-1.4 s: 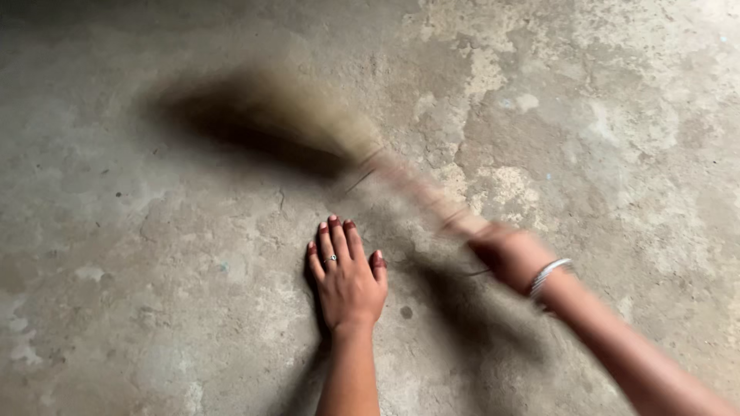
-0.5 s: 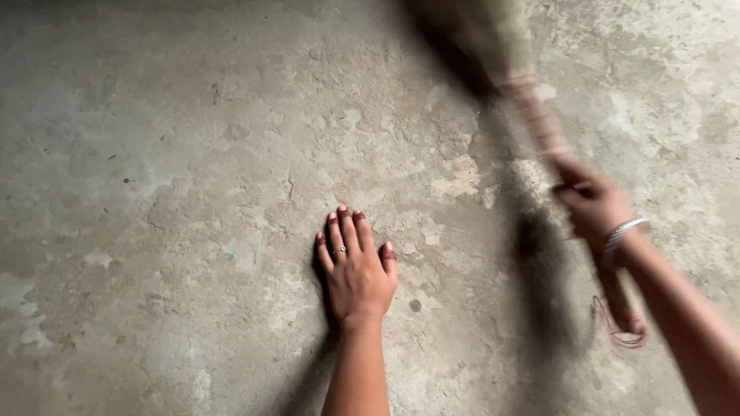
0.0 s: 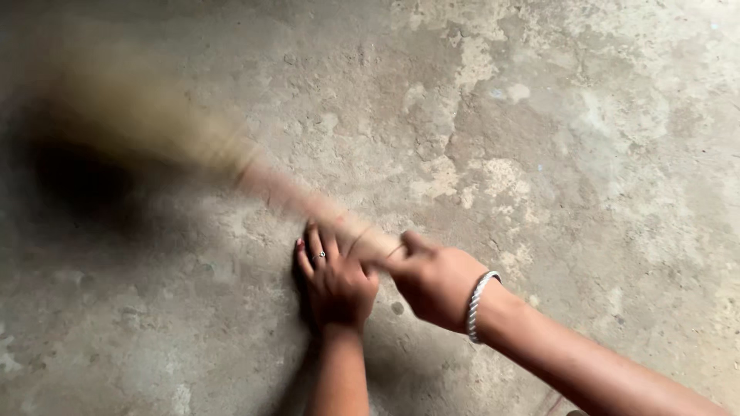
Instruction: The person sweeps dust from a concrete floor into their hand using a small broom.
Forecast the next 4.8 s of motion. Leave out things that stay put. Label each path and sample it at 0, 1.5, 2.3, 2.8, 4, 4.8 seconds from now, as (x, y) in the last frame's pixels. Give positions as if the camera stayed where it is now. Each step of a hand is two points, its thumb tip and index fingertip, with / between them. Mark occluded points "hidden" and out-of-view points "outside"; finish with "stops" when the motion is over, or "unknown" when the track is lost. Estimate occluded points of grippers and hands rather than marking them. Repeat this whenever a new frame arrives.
small grass hand broom: (254, 173) (553, 54) (563, 47) (500, 88) (539, 78) (461, 102)
left hand: (363, 257)/(348, 236) (364, 249)/(333, 218) stops
right hand: (400, 274)/(365, 261) (513, 171)/(515, 171) (525, 164)/(521, 168) (526, 181)/(529, 174) (491, 210)/(491, 214) (460, 226)/(462, 244)

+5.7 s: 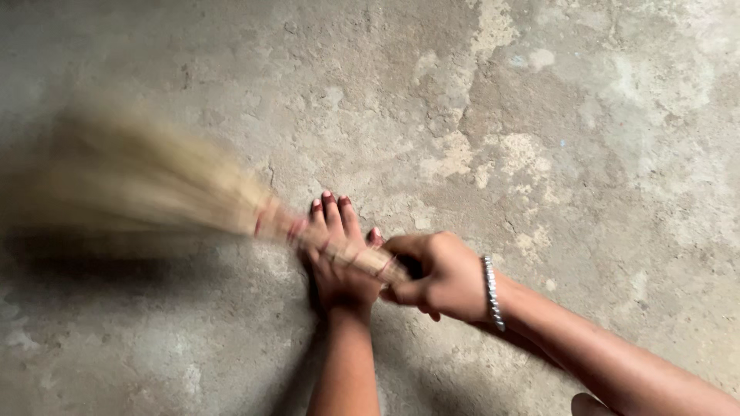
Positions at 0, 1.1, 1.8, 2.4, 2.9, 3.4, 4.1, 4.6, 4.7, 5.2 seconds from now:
small grass hand broom: (268, 218) (571, 52) (408, 117) (262, 221) (622, 13) (475, 75) (388, 118) (338, 96) (264, 218) (616, 14)
right hand: (392, 296)/(383, 268) (583, 131)/(569, 136) (488, 197)/(473, 182) (389, 287)/(367, 224) (588, 114)/(622, 94) (536, 174)/(526, 143) (479, 208)/(460, 170) (429, 215)/(406, 183) (391, 250)/(359, 234) (566, 139)/(609, 95)

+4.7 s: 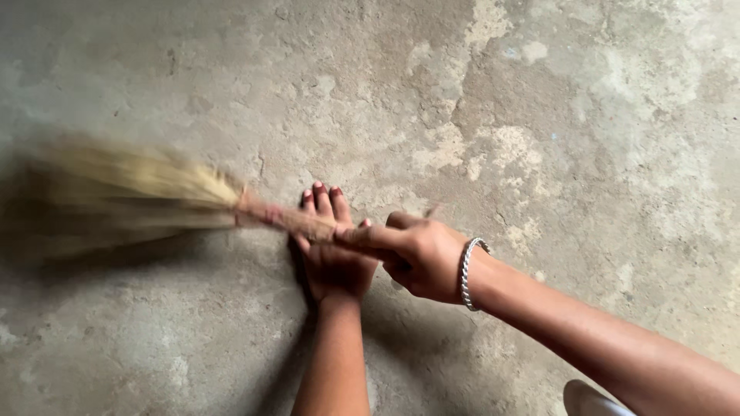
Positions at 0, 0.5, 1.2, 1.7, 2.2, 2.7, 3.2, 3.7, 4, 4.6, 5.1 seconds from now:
small grass hand broom: (251, 208) (608, 9) (624, 31) (375, 130) (353, 88) (592, 39) (300, 201) (530, 26) (271, 224) (454, 43) (559, 45)
right hand: (381, 242)/(348, 226) (556, 133)/(599, 91) (566, 134)/(603, 94) (471, 218)/(458, 197) (426, 212)/(410, 199) (593, 123)/(589, 93) (442, 243)/(414, 237) (507, 179)/(517, 131) (420, 249)/(392, 239) (484, 201)/(472, 162) (558, 163)/(563, 119)

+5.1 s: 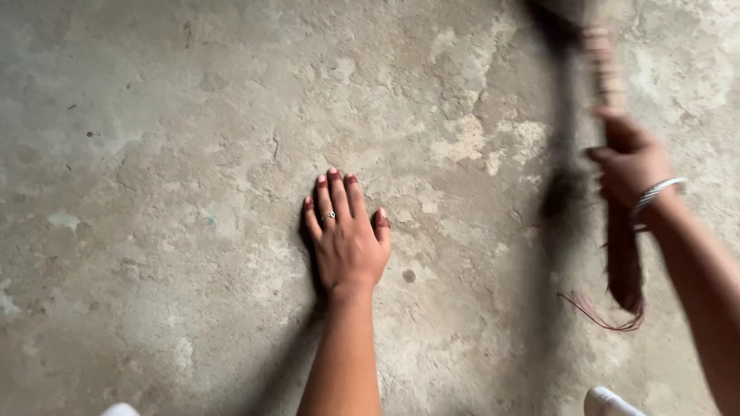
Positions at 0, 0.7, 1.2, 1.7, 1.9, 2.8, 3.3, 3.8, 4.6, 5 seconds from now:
small grass hand broom: (597, 38) (494, 74) (302, 150) (719, 44) (552, 16) (415, 50) (658, 37) (312, 195) (378, 135) (571, 81)
left hand: (377, 211)/(345, 175) (377, 209)/(345, 173) (382, 211)/(346, 176) (377, 212)/(345, 176) (377, 210)/(345, 173) (376, 210)/(344, 174) (377, 210)/(345, 174) (379, 210)/(346, 175) (287, 193)/(238, 195) (327, 81)/(295, 33)
right hand: (585, 162)/(593, 116) (537, 196)/(536, 159) (449, 230)/(408, 223) (629, 141)/(660, 96) (516, 190)/(521, 143) (471, 216)/(475, 193) (605, 151)/(618, 113) (461, 230)/(459, 216) (477, 214)/(460, 204) (578, 227)/(564, 204)

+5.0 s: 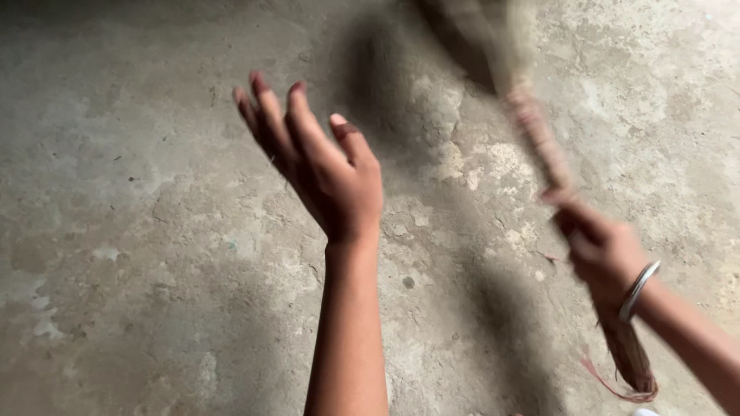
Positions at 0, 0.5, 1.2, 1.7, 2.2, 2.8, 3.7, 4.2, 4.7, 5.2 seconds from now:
small grass hand broom: (523, 106) (570, 98) (322, 192) (552, 53) (408, 115) (384, 124) (297, 183) (609, 73) (349, 207) (355, 104)
left hand: (328, 119)/(303, 87) (356, 201)/(335, 172) (350, 228)/(325, 196) (349, 229)/(325, 198) (344, 231)/(326, 201) stops
right hand: (550, 224)/(535, 206) (609, 195)/(600, 172) (425, 256)/(406, 228) (534, 158)/(534, 168) (477, 191)/(469, 194) (449, 228)/(434, 231) (410, 265)/(399, 246) (577, 151)/(575, 154) (454, 256)/(451, 241) (407, 226)/(407, 228)

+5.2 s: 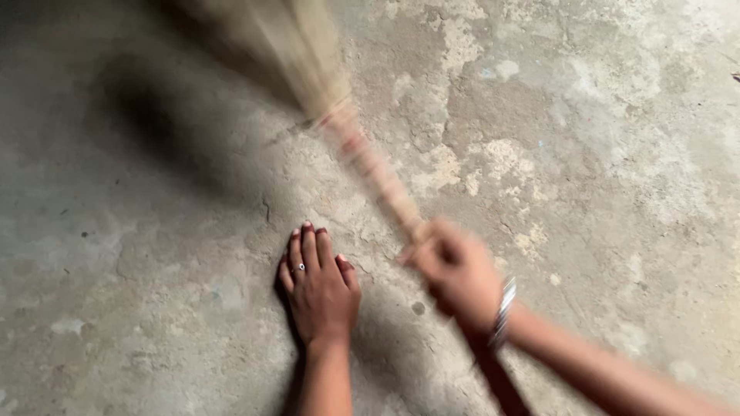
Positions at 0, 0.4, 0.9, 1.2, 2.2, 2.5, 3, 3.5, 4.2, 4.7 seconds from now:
small grass hand broom: (340, 120) (445, 109) (359, 118) (318, 195) (540, 100) (332, 154) (592, 86) (226, 190) (185, 109) (614, 125)
left hand: (337, 256)/(317, 228) (340, 256)/(321, 230) (342, 257)/(322, 227) (342, 259)/(324, 230) (340, 253)/(318, 220) (342, 251)/(314, 219) (348, 250)/(318, 212) (318, 221)/(309, 223) (211, 225)/(234, 221) (338, 186)/(354, 168)
right hand: (415, 252)/(414, 253) (497, 202)/(486, 202) (408, 261)/(411, 264) (418, 279)/(418, 247) (521, 200)/(523, 206) (418, 282)/(427, 271) (545, 180)/(553, 185) (356, 302)/(345, 246) (320, 286)/(312, 248) (548, 225)/(549, 224)

